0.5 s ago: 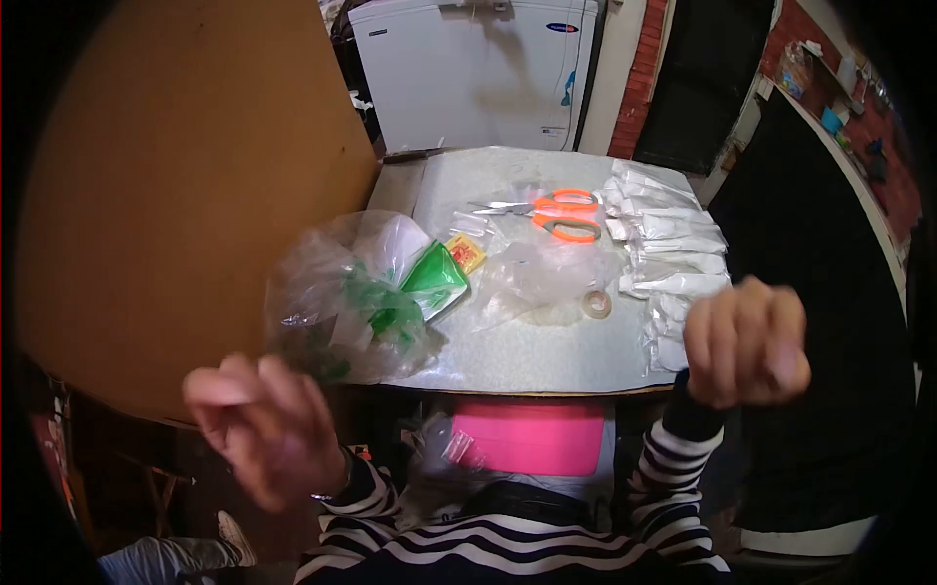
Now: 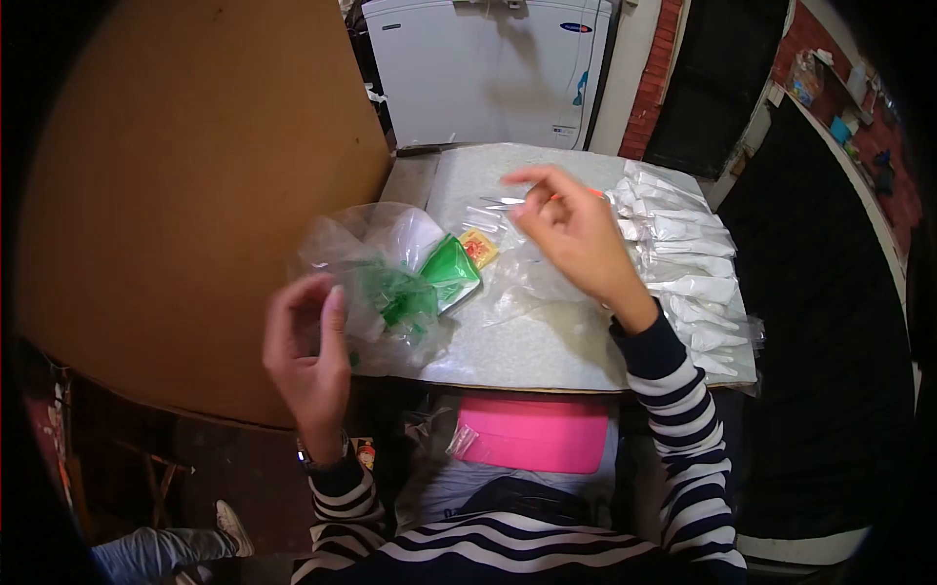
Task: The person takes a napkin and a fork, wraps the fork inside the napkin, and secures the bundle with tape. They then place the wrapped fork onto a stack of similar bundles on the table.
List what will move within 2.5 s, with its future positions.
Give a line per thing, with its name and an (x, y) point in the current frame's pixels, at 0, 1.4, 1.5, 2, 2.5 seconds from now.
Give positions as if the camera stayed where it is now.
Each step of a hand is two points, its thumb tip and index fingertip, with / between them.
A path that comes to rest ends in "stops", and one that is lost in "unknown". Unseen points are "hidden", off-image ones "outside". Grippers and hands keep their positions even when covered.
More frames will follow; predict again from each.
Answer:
clear plastic bag with green napkin pack: (381, 284) (381, 284) (381, 284) (381, 284) (386, 254)
clear plastic cutlery bag: (545, 284) (563, 263) (563, 253) (550, 233) (549, 262)
white plastic fork: hidden hidden hidden (537, 261) (603, 150)
left hand: (328, 291)/(328, 281) (512, 287)/(523, 258) (505, 286)/(512, 258) (504, 292)/(508, 260) (389, 274)/(388, 251)
right hand: (518, 212)/(510, 191) (530, 290)/(528, 271) (550, 283)/(545, 269) (553, 258)/(552, 254) (627, 134)/(620, 132)

